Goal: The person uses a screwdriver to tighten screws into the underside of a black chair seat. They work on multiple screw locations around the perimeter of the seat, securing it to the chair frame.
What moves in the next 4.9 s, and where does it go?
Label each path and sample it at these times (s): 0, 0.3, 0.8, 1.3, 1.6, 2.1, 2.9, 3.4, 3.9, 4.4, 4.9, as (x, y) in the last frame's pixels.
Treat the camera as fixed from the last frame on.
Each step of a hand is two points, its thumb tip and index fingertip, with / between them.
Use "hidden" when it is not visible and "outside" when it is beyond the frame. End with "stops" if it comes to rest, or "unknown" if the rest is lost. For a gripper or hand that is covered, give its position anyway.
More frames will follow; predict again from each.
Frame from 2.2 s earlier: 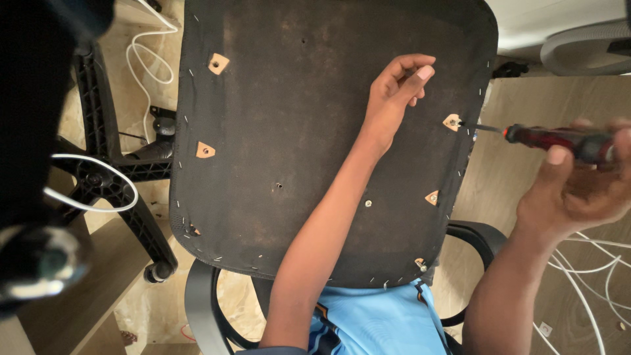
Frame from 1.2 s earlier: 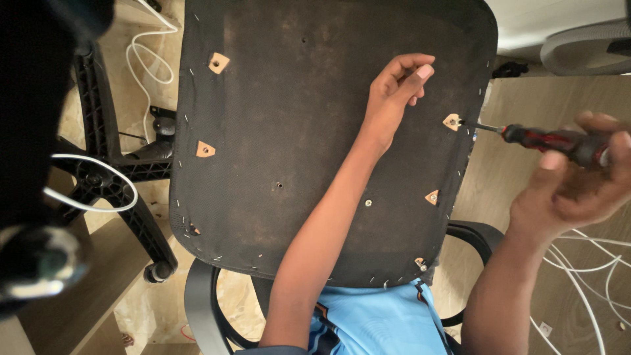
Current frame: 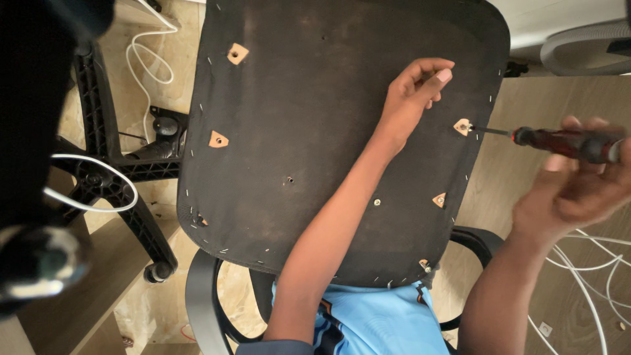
right hand: (543, 161)/(614, 154) (543, 155)/(603, 152) (546, 151)/(610, 156) (564, 150)/(613, 151) (556, 158)/(629, 158) (554, 155)/(616, 156) (556, 155)/(612, 150) (567, 148)/(608, 142) (575, 146)/(605, 142) (560, 154)/(621, 155) (555, 166)/(622, 163)

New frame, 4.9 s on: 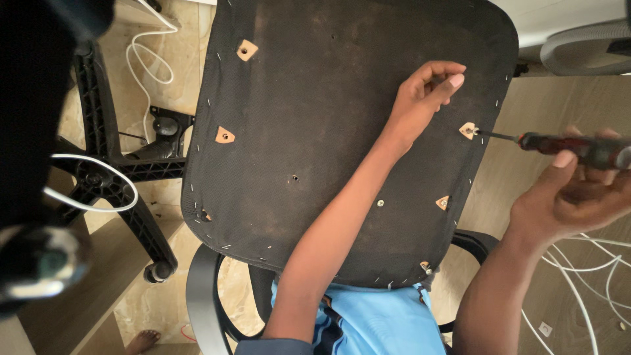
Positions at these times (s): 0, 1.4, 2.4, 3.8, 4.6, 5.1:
left hand: (459, 79)/(464, 72) (464, 90)/(467, 80) (472, 117)/(482, 101) (469, 133)/(478, 122) (467, 137)/(481, 123) (458, 134)/(481, 125)
right hand: (559, 168)/(627, 166) (563, 161)/(620, 162) (573, 162)/(610, 152) (573, 161)/(614, 152) (581, 165)/(625, 157) (554, 161)/(622, 160)

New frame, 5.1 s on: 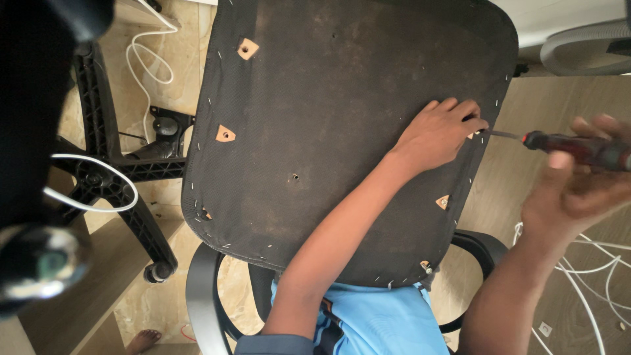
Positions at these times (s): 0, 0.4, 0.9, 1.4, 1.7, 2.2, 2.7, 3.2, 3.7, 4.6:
red and black screwdriver: (562, 146) (563, 199) (486, 160) (485, 162) (480, 165) (477, 169) (472, 168) (472, 169) (474, 171) (497, 177)
left hand: (459, 133)/(482, 125) (472, 132)/(477, 126) (470, 140)/(479, 129) (470, 142)/(474, 131) (470, 140)/(475, 123) (468, 141)/(475, 131) (471, 134)/(472, 129) (462, 145)/(471, 129) (471, 138)/(475, 126) (485, 142)/(481, 120)
right hand: (555, 161)/(623, 160) (614, 178)/(595, 178) (466, 157)/(488, 130) (466, 156)/(486, 136) (465, 159)/(482, 141) (461, 160)/(480, 144) (458, 161)/(479, 143) (460, 163)/(478, 146) (460, 164)/(480, 150) (485, 166)/(501, 160)

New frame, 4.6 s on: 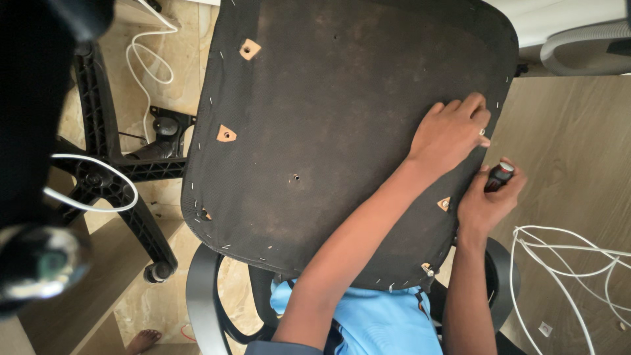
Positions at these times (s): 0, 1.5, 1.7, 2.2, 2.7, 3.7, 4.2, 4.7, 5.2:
red and black screwdriver: (498, 178) (491, 174) (487, 172) (503, 156) (521, 136) (503, 133) (503, 131) (517, 140) (509, 135)
black chair seat: (350, 125) (345, 126) (341, 126) (340, 126) (340, 125) (338, 125) (341, 123) (360, 139) (354, 141)
left hand: (486, 143)/(482, 121) (483, 145)/(485, 127) (480, 138)/(473, 126) (481, 138)/(477, 128) (480, 138)/(478, 126) (450, 67)/(461, 62) (210, 22)/(209, 12) (195, 65)/(197, 67) (330, 74)/(342, 58)
right hand: (486, 167)/(502, 161) (481, 167)/(501, 157) (478, 165)/(499, 153) (491, 151)/(513, 138) (503, 132)/(526, 112) (485, 120)/(504, 106) (485, 121)/(500, 108) (500, 124)/(511, 119) (493, 123)/(515, 115)

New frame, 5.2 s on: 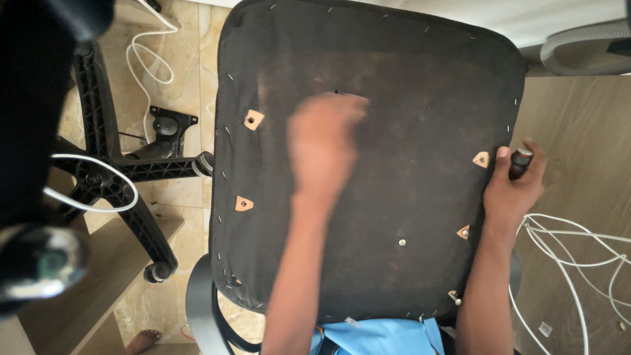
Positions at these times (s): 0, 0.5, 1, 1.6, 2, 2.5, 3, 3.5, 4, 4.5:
red and black screwdriver: (519, 165) (482, 157) (458, 159) (451, 161) stops
small metal screw: hidden hidden (419, 119) (444, 98) hidden hidden hidden hidden (445, 99) (442, 99)
left hand: (343, 124)/(355, 111) (418, 135)/(427, 118) (418, 126)/(423, 111) (444, 101)/(448, 93) (430, 101)/(446, 85) (431, 107)/(454, 89) (429, 106)/(454, 80) (434, 105)/(452, 94) (429, 104)/(450, 90) (441, 103)/(448, 77)
right hand: (503, 153)/(525, 145) (463, 145)/(488, 134) (424, 156)/(461, 129) (431, 148)/(450, 139) stops

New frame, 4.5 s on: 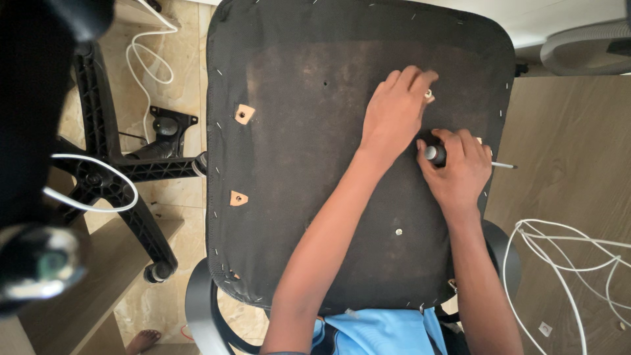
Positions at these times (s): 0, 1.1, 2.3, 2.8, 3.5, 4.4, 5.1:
red and black screwdriver: (440, 156) (440, 156) (500, 133) (458, 162) (449, 181) (494, 54) (512, 62)
black chair seat: (356, 158) (357, 157) (355, 155) (353, 156) (351, 158) (356, 151) (353, 144)
small metal screw: (428, 94) (431, 94) hidden hidden hidden (431, 79) (435, 76)
left hand: (427, 98)/(434, 72) (420, 101)/(438, 78) (414, 102)/(433, 81) (416, 107)/(430, 85) (428, 131)/(430, 92) (409, 104)/(425, 76) (425, 89)/(430, 73)
right hand: (419, 143)/(438, 134) (419, 144)/(438, 136) (473, 141)/(513, 118) (441, 170)/(451, 156) (436, 189)/(451, 150) (462, 64)/(552, 26) (483, 62)/(591, 43)

